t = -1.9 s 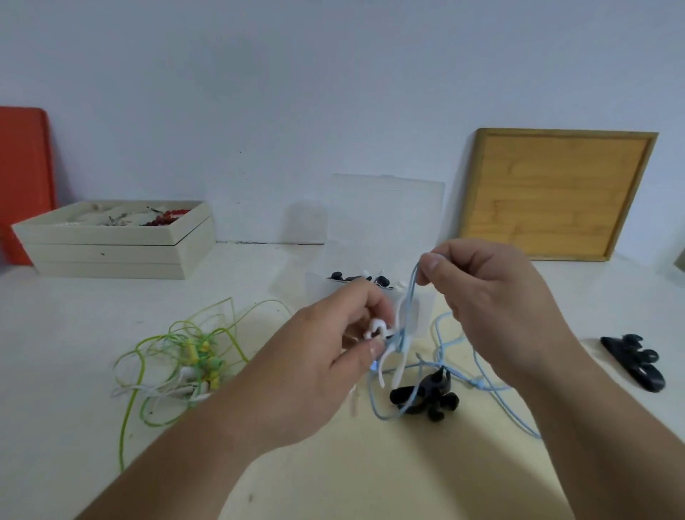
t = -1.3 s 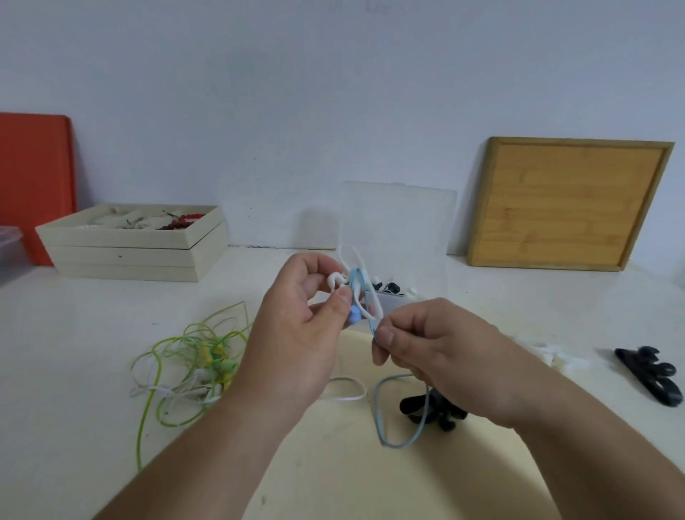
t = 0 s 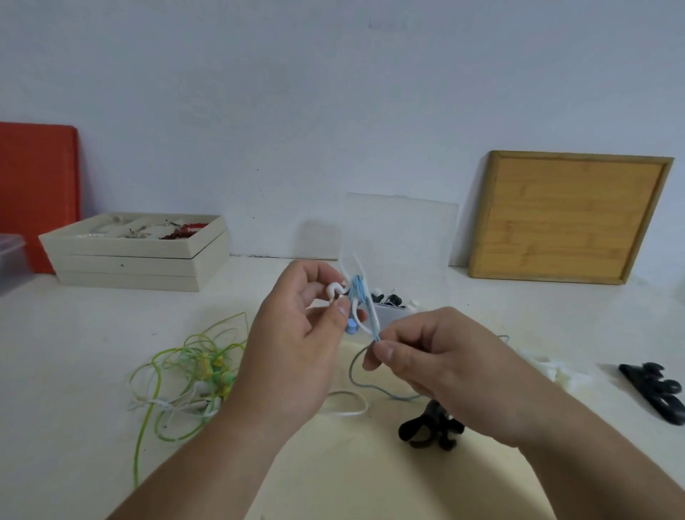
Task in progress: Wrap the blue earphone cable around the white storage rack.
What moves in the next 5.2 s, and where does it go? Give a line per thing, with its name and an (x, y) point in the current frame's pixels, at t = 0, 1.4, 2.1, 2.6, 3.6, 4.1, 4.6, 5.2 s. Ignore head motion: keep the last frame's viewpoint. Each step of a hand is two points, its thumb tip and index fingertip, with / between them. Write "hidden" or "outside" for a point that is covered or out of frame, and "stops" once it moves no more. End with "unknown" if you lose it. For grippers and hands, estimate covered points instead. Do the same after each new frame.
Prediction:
blue earphone cable: (364, 306) (364, 288) (366, 315) (355, 303) (286, 282) (344, 304) (403, 353) (357, 303)
white cable storage rack: (354, 295) (355, 280) (358, 306) (290, 270) (273, 273) (334, 295) (386, 359) (348, 295)
left hand: (344, 300)/(346, 289) (351, 288)/(349, 279) (356, 312)/(360, 308) (283, 275)/(278, 267) (268, 268)/(265, 265) (328, 297)/(326, 295) (380, 351)/(391, 348) (341, 299)/(344, 292)
right hand: (374, 342)/(370, 373) (382, 321)/(369, 357) (375, 367)/(385, 385) (411, 350)/(409, 342) (540, 316)/(517, 259) (358, 342)/(361, 370) (429, 290)/(425, 319) (373, 340)/(378, 377)

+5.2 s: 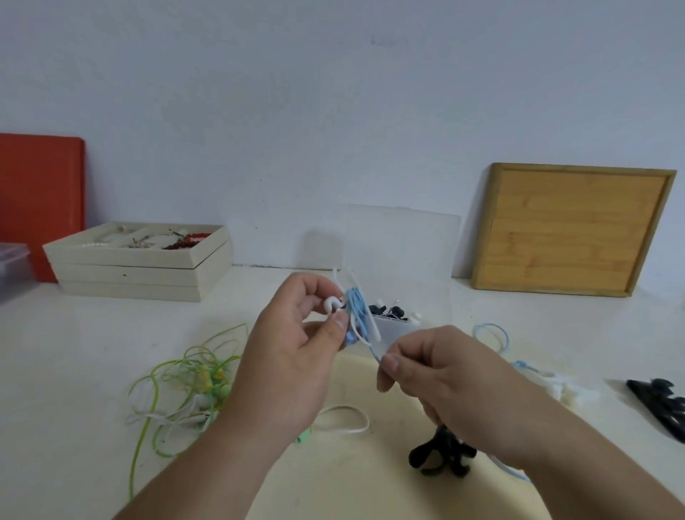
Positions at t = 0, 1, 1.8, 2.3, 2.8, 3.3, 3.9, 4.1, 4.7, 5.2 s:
blue earphone cable: (359, 316) (351, 322) (353, 318) (376, 332) (359, 322) (400, 356) (372, 320) (369, 324) (393, 364) (381, 319)
white cable storage rack: (350, 308) (347, 315) (345, 311) (367, 326) (352, 315) (391, 356) (364, 313) (359, 314) (385, 358) (378, 314)
left hand: (343, 312)/(346, 305) (335, 317)/(342, 312) (338, 311)/(335, 307) (367, 326)/(373, 323) (347, 317)/(344, 314) (381, 352)/(387, 352) (356, 318)/(359, 311) (351, 318)/(354, 312) (378, 352)/(389, 355) (373, 325)/(369, 310)
right hand: (375, 354)/(380, 393) (413, 354)/(429, 389) (372, 347)/(374, 386) (394, 330)/(392, 365) (383, 361)/(395, 391) (422, 308)/(415, 333) (391, 348)/(382, 378) (380, 362)/(376, 395) (407, 331)/(423, 363) (396, 334)/(395, 379)

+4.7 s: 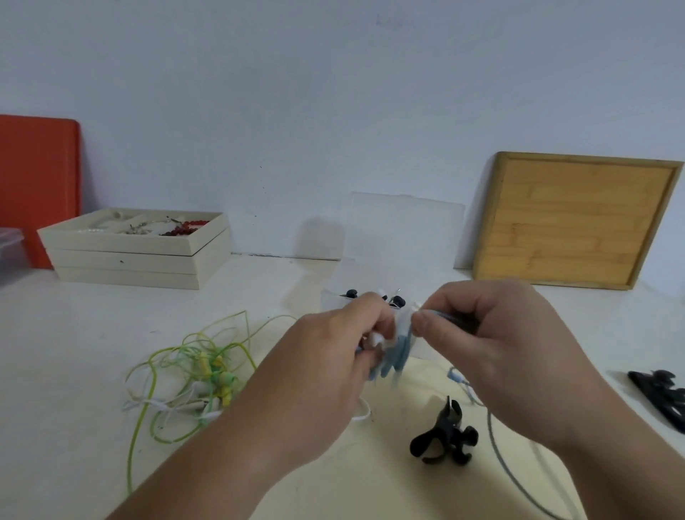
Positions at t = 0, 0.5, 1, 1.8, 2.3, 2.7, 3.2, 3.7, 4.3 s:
blue earphone cable: (396, 352) (385, 306) (285, 280) (267, 281) (345, 279) (349, 295) (363, 301) (365, 311) (419, 364)
white cable storage rack: (389, 345) (381, 301) (240, 255) (166, 260) (334, 267) (342, 289) (355, 292) (358, 302) (410, 364)
left hand: (381, 339)/(393, 342) (377, 311)/(373, 296) (237, 261)/(230, 252) (169, 267)/(158, 252) (327, 275)/(323, 267) (329, 291)/(333, 284) (344, 296)/(345, 286) (343, 301)/(353, 294) (395, 354)/(407, 348)
right hand: (411, 318)/(427, 350) (399, 322)/(398, 367) (478, 369)/(453, 333) (568, 290)/(561, 288) (364, 345)/(360, 336) (381, 329)/(370, 372) (371, 351)/(368, 402) (395, 332)/(391, 374) (434, 288)/(435, 317)

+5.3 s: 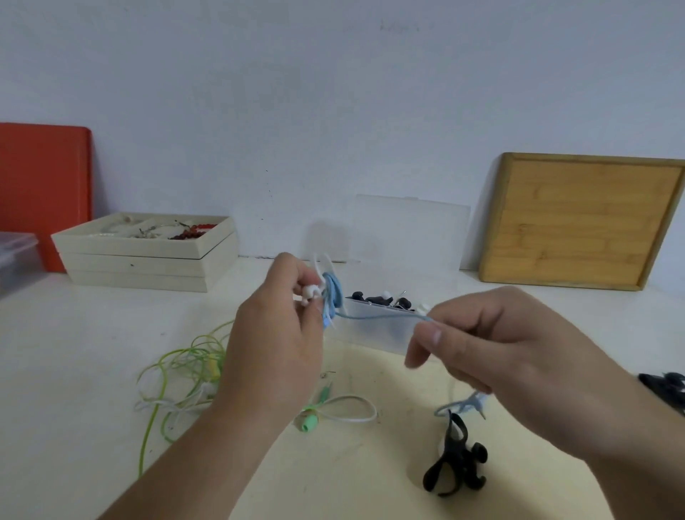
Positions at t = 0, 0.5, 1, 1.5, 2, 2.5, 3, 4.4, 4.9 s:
blue earphone cable: (335, 302) (438, 368) (344, 280) (330, 283) (365, 301) (354, 295) (410, 351) (387, 343) (416, 330)
white cable storage rack: (323, 289) (428, 370) (335, 271) (308, 269) (357, 284) (344, 286) (399, 347) (376, 339) (410, 328)
left hand: (317, 292)/(320, 294) (409, 360)/(426, 358) (323, 277)/(324, 267) (299, 271)/(297, 265) (344, 289)/(347, 279) (335, 289)/(335, 280) (392, 342)/(403, 347) (369, 332)/(381, 337) (402, 335)/(407, 327)
right hand: (415, 320)/(408, 361) (465, 267)/(467, 289) (399, 334)/(400, 373) (478, 294)/(476, 330) (362, 353)/(366, 370) (393, 326)/(376, 361) (426, 296)/(428, 331) (436, 293)/(432, 330) (418, 307)/(422, 353)

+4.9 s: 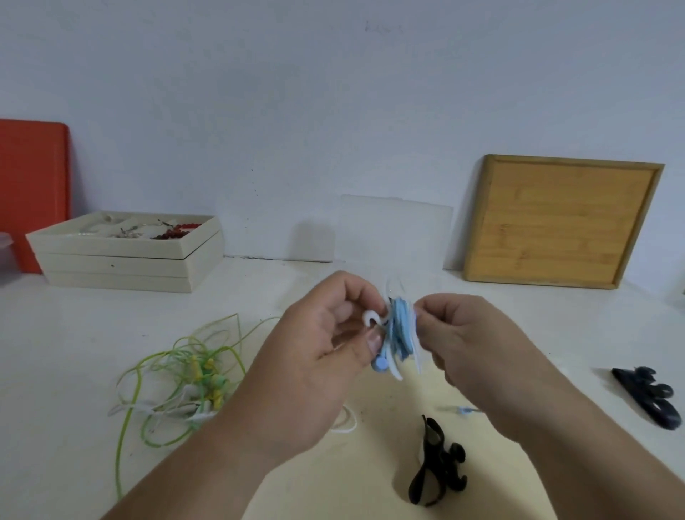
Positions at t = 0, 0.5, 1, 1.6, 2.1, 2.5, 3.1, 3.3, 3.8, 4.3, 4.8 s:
blue earphone cable: (398, 329) (351, 320) (396, 358) (386, 341) (403, 349) (388, 339) (351, 326) (346, 324) (339, 328) (351, 326) (362, 325)
white cable storage rack: (392, 327) (341, 316) (383, 354) (371, 335) (392, 346) (381, 335) (345, 323) (343, 324) (329, 318) (338, 305) (359, 316)
left hand: (384, 334)/(388, 327) (337, 314)/(338, 310) (379, 356)/(391, 347) (395, 347)/(396, 337) (409, 344)/(417, 323) (395, 327)/(395, 305) (350, 299)/(353, 307) (336, 295)/(353, 309) (336, 284)/(325, 295) (367, 307)/(349, 292) (375, 331)/(375, 274)
right hand: (400, 307)/(404, 352) (374, 340)/(380, 377) (404, 306)/(427, 340) (399, 304)/(420, 341) (417, 302)/(406, 315) (400, 314)/(403, 344) (356, 364)/(346, 392) (354, 364)/(347, 393) (332, 380)/(328, 418) (353, 328)/(367, 390) (376, 297)/(395, 371)

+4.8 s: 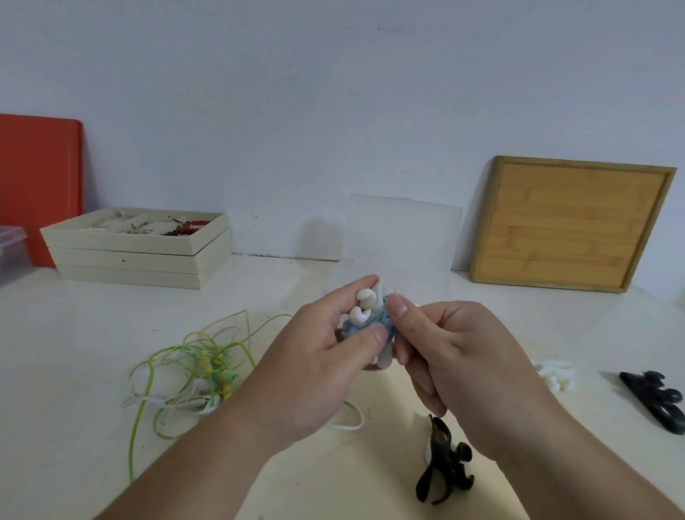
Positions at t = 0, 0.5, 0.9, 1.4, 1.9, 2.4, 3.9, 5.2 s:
blue earphone cable: (372, 324) (374, 341) (381, 309) (352, 301) (396, 335) (396, 376) (347, 325) (386, 342)
white cable storage rack: (369, 314) (377, 329) (368, 313) (350, 301) (387, 337) (406, 400) (361, 313) (389, 347)
left hand: (385, 330)/(385, 273) (397, 351)/(397, 287) (362, 310)/(368, 280) (346, 299)/(378, 278) (397, 356)/(411, 329) (429, 426)/(421, 362) (377, 327)/(347, 316) (416, 360)/(395, 319)
right hand: (387, 296)/(405, 370) (387, 296)/(423, 370) (400, 293)/(412, 356) (381, 365)/(407, 401) (437, 303)/(443, 329) (414, 309)/(423, 324) (365, 343)/(379, 355) (399, 320)/(408, 332)

